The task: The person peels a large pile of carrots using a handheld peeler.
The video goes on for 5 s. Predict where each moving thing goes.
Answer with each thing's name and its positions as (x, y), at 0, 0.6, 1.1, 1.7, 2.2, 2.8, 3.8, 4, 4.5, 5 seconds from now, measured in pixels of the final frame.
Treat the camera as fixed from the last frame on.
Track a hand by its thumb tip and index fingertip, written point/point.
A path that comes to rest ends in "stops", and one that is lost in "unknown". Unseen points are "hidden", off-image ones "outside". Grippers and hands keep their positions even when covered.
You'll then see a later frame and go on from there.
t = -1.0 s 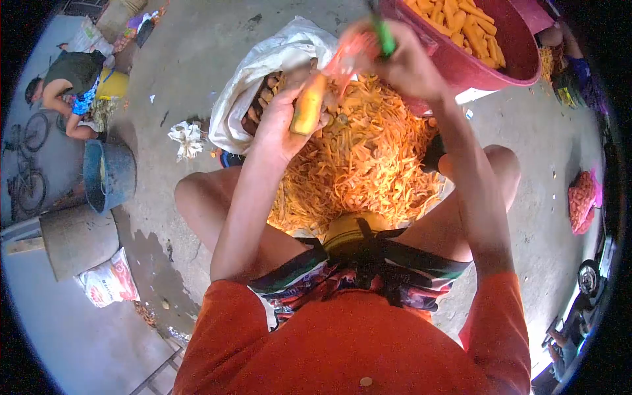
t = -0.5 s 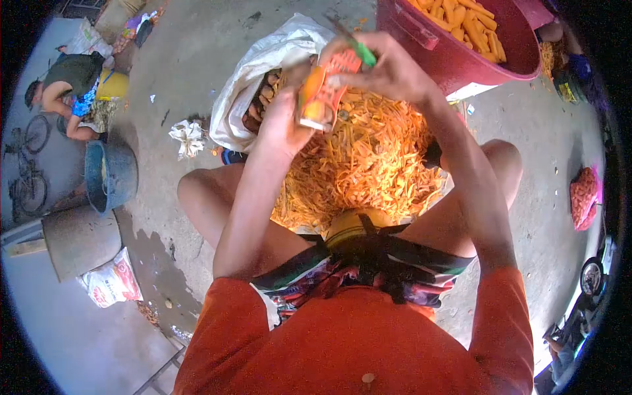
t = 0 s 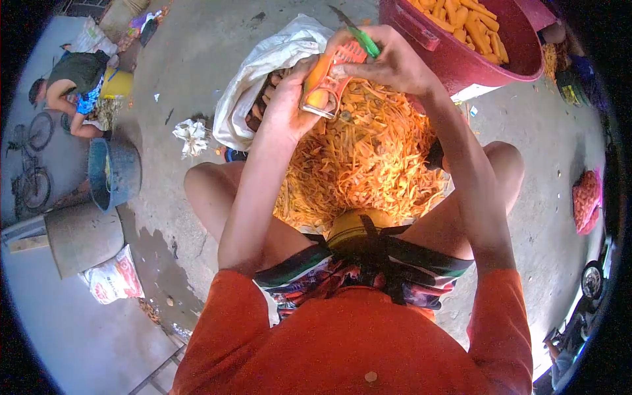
orange carrot: (318, 81) (323, 92) (313, 86) (313, 92) (312, 92) (317, 93) (320, 99) (318, 97) (318, 103) (306, 92)
orange plastic peeler: (335, 77) (356, 57) (353, 54) (348, 57) (357, 39) (377, 25) (357, 60) (370, 38) (352, 63) (323, 90)
green-handled knife: (361, 38) (388, 33) (392, 28) (378, 35) (396, 18) (416, 11) (388, 31) (414, 16) (388, 32) (366, 55)
left hand: (306, 60)/(322, 56) (313, 59)/(326, 57) (306, 59)/(324, 59) (306, 58)/(324, 58) (304, 62)/(322, 59) (311, 69)/(330, 62) (314, 66)/(332, 67) (315, 66)/(332, 66) (314, 68)/(330, 68) (299, 60)/(314, 59)
right hand: (338, 71)/(331, 55) (359, 55)/(354, 38) (355, 57)/(350, 39) (353, 60)/(348, 42) (361, 47)/(362, 25) (376, 37)/(377, 8) (363, 53)/(360, 36) (367, 44)/(363, 29) (356, 55)/(350, 41) (332, 83)/(325, 62)

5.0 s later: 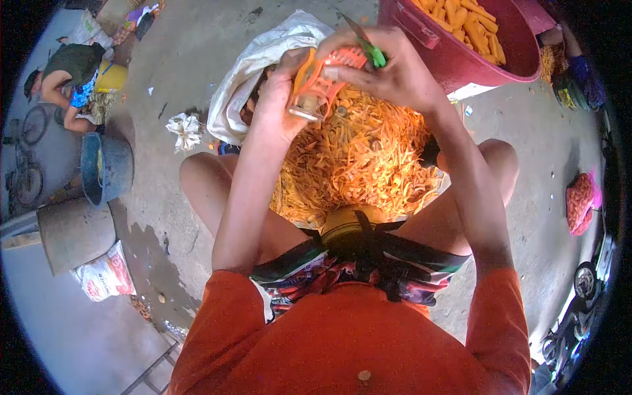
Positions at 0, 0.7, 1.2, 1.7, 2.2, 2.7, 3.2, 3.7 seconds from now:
orange carrot: (305, 84) (311, 86) (314, 89) (317, 89) (316, 83) (314, 87) (293, 60) (298, 40)
orange plastic peeler: (325, 81) (369, 27) (334, 86) (356, 42) (363, 41) (341, 73) (369, 46) (357, 61)
green-handled knife: (369, 48) (415, 15) (377, 59) (391, 26) (404, 15) (375, 45) (408, 19) (389, 24)
left hand: (299, 52)/(315, 51) (306, 53)/(322, 55) (313, 57)/(328, 56) (312, 59)/(329, 56) (308, 54)/(327, 50) (310, 56)/(327, 54) (268, 47)/(278, 49) (276, 41)/(292, 37)
right hand: (334, 74)/(328, 53) (370, 24)/(366, 11) (351, 65)/(345, 50) (357, 50)/(354, 24) (362, 41)/(360, 8) (351, 60)/(336, 30) (378, 33)/(368, 23) (359, 46)/(345, 31)

